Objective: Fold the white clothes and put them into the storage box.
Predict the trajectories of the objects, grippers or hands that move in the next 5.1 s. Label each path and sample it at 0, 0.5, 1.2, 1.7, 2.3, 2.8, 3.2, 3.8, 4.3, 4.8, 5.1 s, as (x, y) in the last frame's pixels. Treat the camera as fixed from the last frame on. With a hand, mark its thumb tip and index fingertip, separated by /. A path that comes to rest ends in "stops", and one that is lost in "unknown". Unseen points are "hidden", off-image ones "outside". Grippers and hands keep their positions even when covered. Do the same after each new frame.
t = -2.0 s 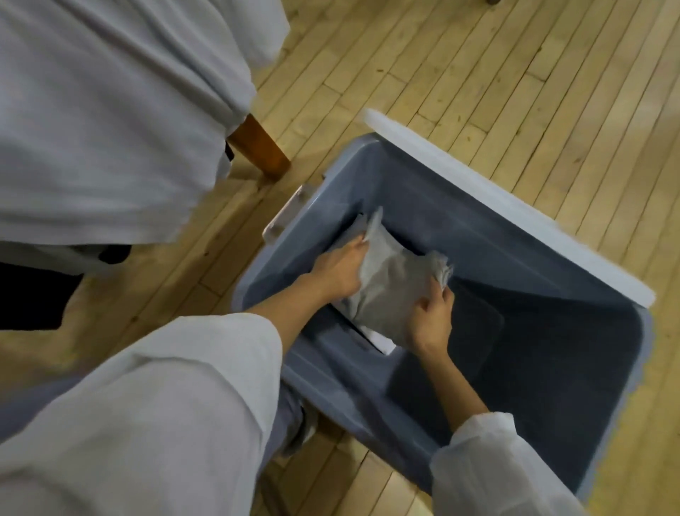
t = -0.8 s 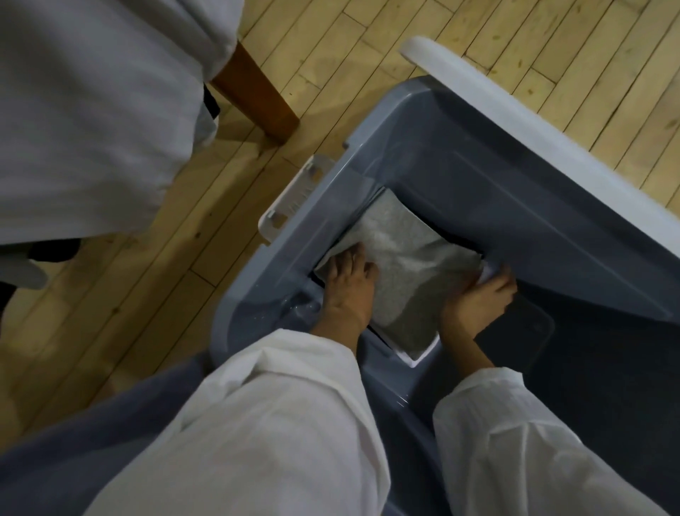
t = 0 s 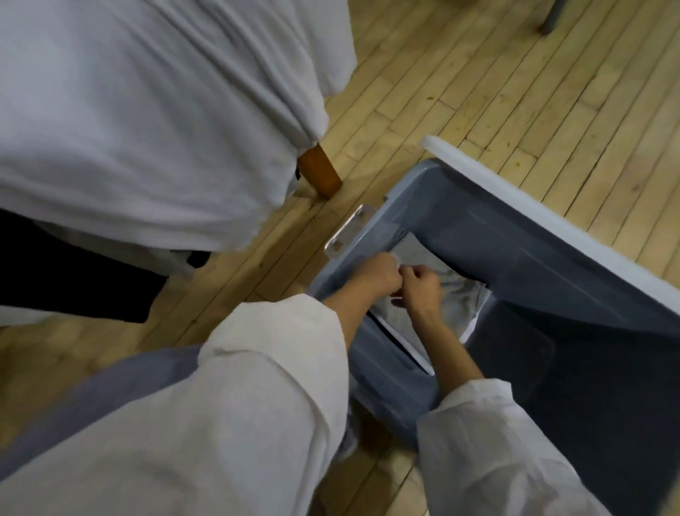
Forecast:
white tank top: (149, 117) (149, 117) (95, 29) (60, 11) outside outside outside outside outside outside outside
left hand: (396, 272)/(395, 282) (217, 276)/(239, 274) outside outside outside outside outside outside outside outside outside
right hand: (401, 266)/(396, 274) (203, 241)/(212, 279) outside outside outside outside outside outside outside outside outside

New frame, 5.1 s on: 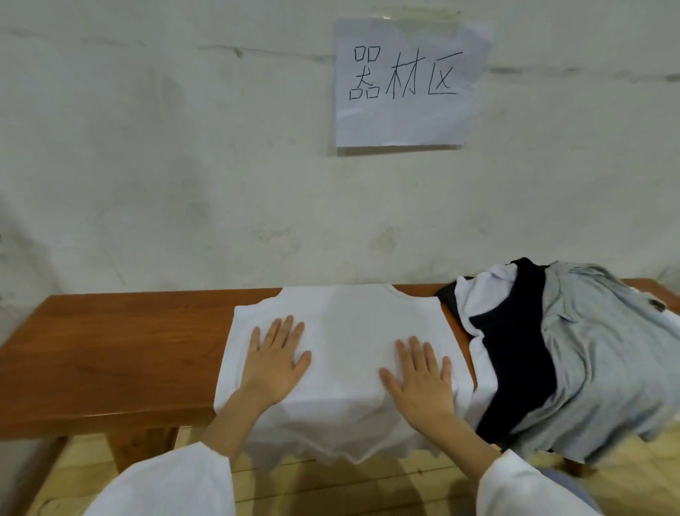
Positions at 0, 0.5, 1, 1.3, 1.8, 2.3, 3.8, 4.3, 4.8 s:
white tank top: (342, 364) (343, 366) (338, 364) (338, 365) (339, 374) (347, 396) (343, 354) (341, 350) (337, 351)
left hand: (309, 349)/(300, 316) (301, 360)/(294, 348) (264, 449)/(256, 438) (263, 470)/(262, 464) (245, 464)/(243, 471) (268, 456)/(269, 453) (220, 302)/(217, 316) (294, 342)/(276, 324) (268, 398)/(280, 398)
right hand: (392, 371)/(403, 333) (398, 369)/(399, 355) (428, 468)/(441, 459) (430, 447)/(436, 441) (439, 461)/(441, 462) (452, 456)/(448, 452) (437, 284)/(441, 291) (384, 341)/(386, 320) (457, 370)/(468, 369)

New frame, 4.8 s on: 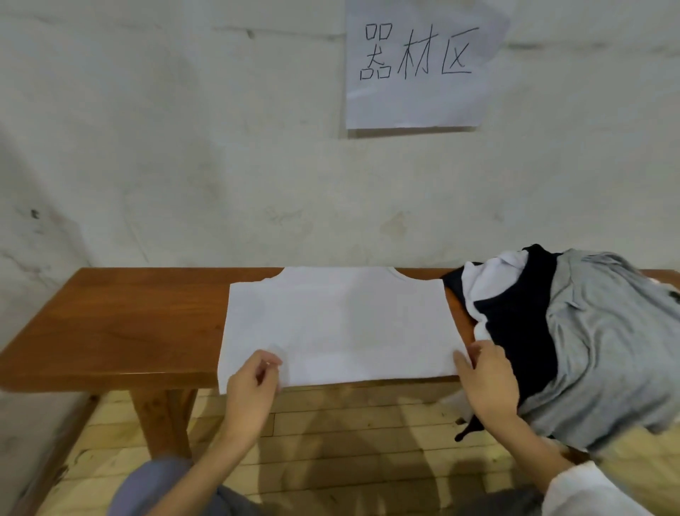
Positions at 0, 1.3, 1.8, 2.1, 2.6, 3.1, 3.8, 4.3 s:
white tank top: (340, 328) (344, 331) (342, 332) (341, 322) (348, 343) (352, 344) (352, 298) (343, 312)
left hand: (272, 367)/(284, 367) (242, 388)/(247, 386) (264, 382)/(273, 380) (254, 356)/(251, 347) (207, 332)/(216, 334) (191, 330)/(202, 327) (249, 230)/(257, 229) (320, 308)/(311, 289)
right hand: (456, 351)/(468, 351) (427, 382)/(420, 381) (417, 369)/(410, 373) (445, 350)/(437, 355) (510, 337)/(478, 348) (545, 336)/(505, 334) (458, 241)/(431, 250) (369, 313)/(376, 293)

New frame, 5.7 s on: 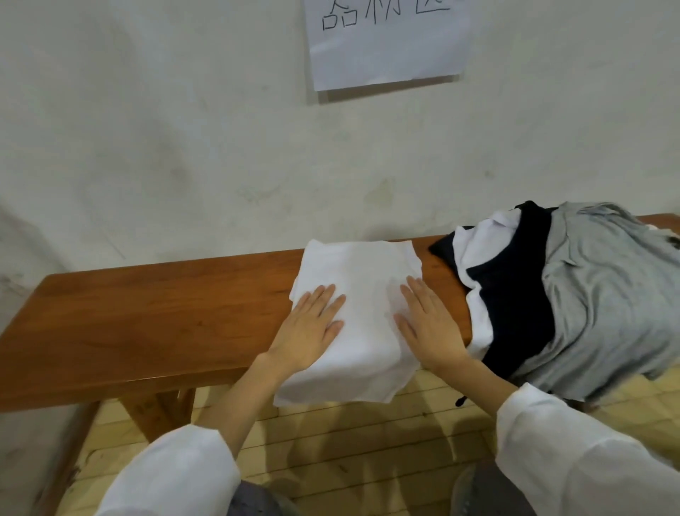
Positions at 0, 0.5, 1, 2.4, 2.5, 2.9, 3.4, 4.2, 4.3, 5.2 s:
white tank top: (359, 317) (358, 321) (358, 324) (354, 203) (352, 217) (355, 305) (352, 307) (348, 307) (346, 309) (378, 316)
left hand: (345, 318)/(343, 292) (341, 346)/(331, 304) (334, 356)/(333, 312) (294, 168)/(301, 168) (292, 209)/(301, 206) (323, 349)/(321, 346) (290, 280)/(289, 290) (322, 300)/(303, 284) (289, 297)/(278, 297) (328, 297)/(343, 283)
right hand: (392, 310)/(402, 287) (392, 347)/(395, 293) (392, 347)/(412, 337) (413, 184)/(422, 195) (410, 219)/(410, 216) (413, 347)/(397, 325) (387, 290)/(396, 267) (366, 302)/(373, 277) (391, 293)/(399, 271) (427, 309)/(418, 295)

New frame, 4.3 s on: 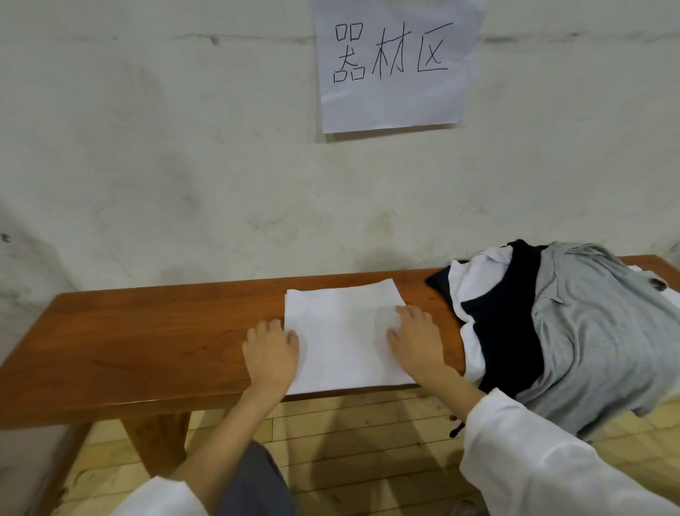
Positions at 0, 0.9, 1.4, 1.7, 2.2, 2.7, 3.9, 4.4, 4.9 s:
white tank top: (345, 338) (375, 348) (628, 454) outside outside outside outside outside outside
left hand: (291, 325)/(281, 324) (329, 327)/(343, 314) (558, 385)/(583, 404) outside outside outside outside outside outside
right hand: (388, 324)/(397, 302) (422, 341)/(414, 327) (659, 448)/(657, 414) outside outside outside outside outside outside

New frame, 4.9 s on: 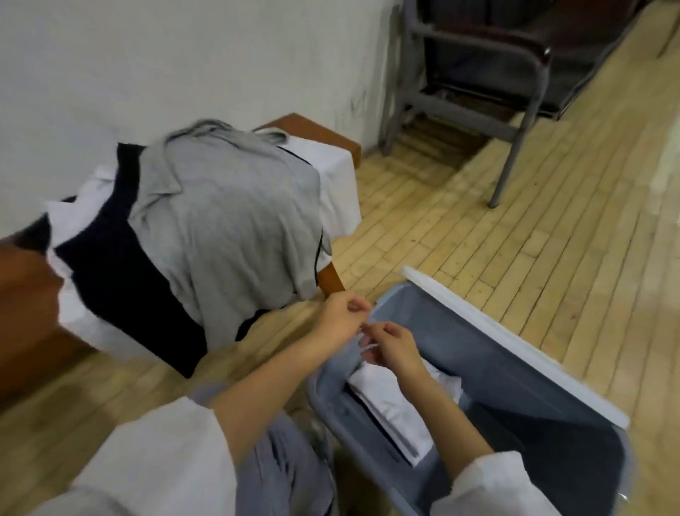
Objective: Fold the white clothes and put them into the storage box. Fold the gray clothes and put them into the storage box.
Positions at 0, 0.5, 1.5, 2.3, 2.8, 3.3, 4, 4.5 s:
gray camisole: (234, 218) (234, 218) (209, 194) (83, 294) outside outside outside outside
left hand: (363, 314)/(369, 311) (208, 265)/(214, 257) (85, 208)/(113, 227) outside outside outside outside outside
right hand: (367, 327)/(361, 336) (219, 267)/(213, 289) (99, 206)/(86, 224) (56, 298)/(56, 248) outside outside outside outside

